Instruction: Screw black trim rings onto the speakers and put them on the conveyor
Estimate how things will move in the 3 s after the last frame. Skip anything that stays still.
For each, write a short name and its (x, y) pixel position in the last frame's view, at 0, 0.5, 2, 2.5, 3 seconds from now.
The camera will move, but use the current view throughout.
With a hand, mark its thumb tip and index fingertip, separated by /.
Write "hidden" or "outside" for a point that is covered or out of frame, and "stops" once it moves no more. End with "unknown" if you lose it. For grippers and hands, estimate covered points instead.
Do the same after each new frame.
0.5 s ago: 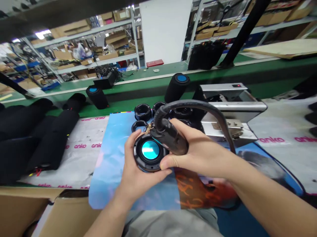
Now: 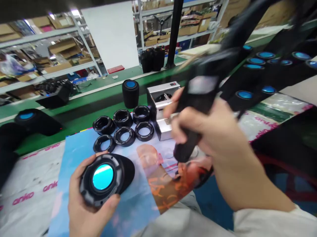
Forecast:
black corded electric screwdriver: (197, 105) (234, 61) hidden hidden hidden
black cylindrical speaker with blue end: (111, 178) (160, 155) (160, 152) stops
black trim ring: (103, 180) (159, 153) (159, 149) stops
left hand: (121, 183)/(93, 160) (179, 165)/(152, 133) (180, 162)/(152, 131) (178, 160)/(151, 131) (177, 161)/(151, 131)

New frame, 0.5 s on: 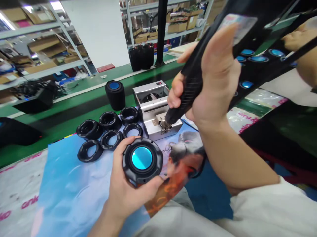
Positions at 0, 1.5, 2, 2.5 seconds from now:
black trim ring: (142, 160) (143, 155) stops

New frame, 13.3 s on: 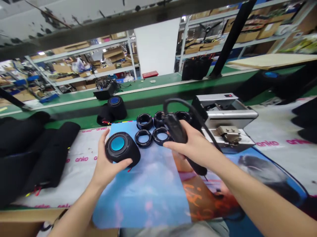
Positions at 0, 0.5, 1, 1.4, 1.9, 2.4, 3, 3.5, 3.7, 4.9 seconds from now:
black corded electric screwdriver: (182, 140) (139, 137) (148, 158) (156, 148) (159, 146) (164, 146) (164, 150) (162, 153) (164, 150) (159, 155)
black cylindrical speaker with blue end: (122, 149) (124, 161) (130, 166) (138, 164) (137, 165) (136, 164) (140, 164) (139, 165) (140, 164) (139, 167)
black trim ring: (144, 138) (142, 143) (140, 149) (138, 157) (140, 158) (142, 152) (140, 158) (141, 160) (142, 160) (140, 164)
left hand: (133, 157)/(108, 130) (137, 171)/(113, 146) (152, 174)/(118, 150) (154, 174)/(123, 146) (151, 179)/(121, 144) (158, 175)/(117, 145) (155, 183)/(133, 144) (156, 184)/(127, 143) (157, 184)/(128, 142) (162, 193)/(132, 147)
right hand: (164, 143)/(169, 133) (139, 145)/(140, 138) (139, 173)/(137, 155) (144, 175)/(139, 141) (145, 176)/(139, 138) (142, 171)/(145, 138) (141, 172)/(144, 137) (142, 178)/(145, 141) (140, 175)/(148, 143) (142, 176)/(149, 148)

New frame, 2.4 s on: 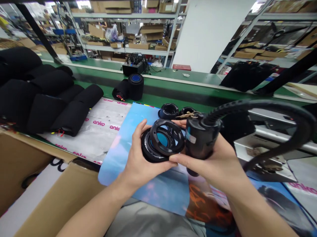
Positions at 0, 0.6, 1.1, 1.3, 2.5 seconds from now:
black corded electric screwdriver: (200, 140) (212, 142) (193, 145) (197, 143) (187, 146)
black trim ring: (167, 137) (169, 141) (162, 143) (163, 144) (161, 147)
left hand: (177, 164)/(145, 121) (172, 169)/(160, 126) (174, 170)/(155, 122) (174, 171)/(155, 121) (180, 180)/(159, 127)
right hand: (166, 153)/(174, 124) (171, 154)/(184, 121) (164, 159)/(172, 128) (163, 156)/(174, 130) (164, 158)/(173, 136)

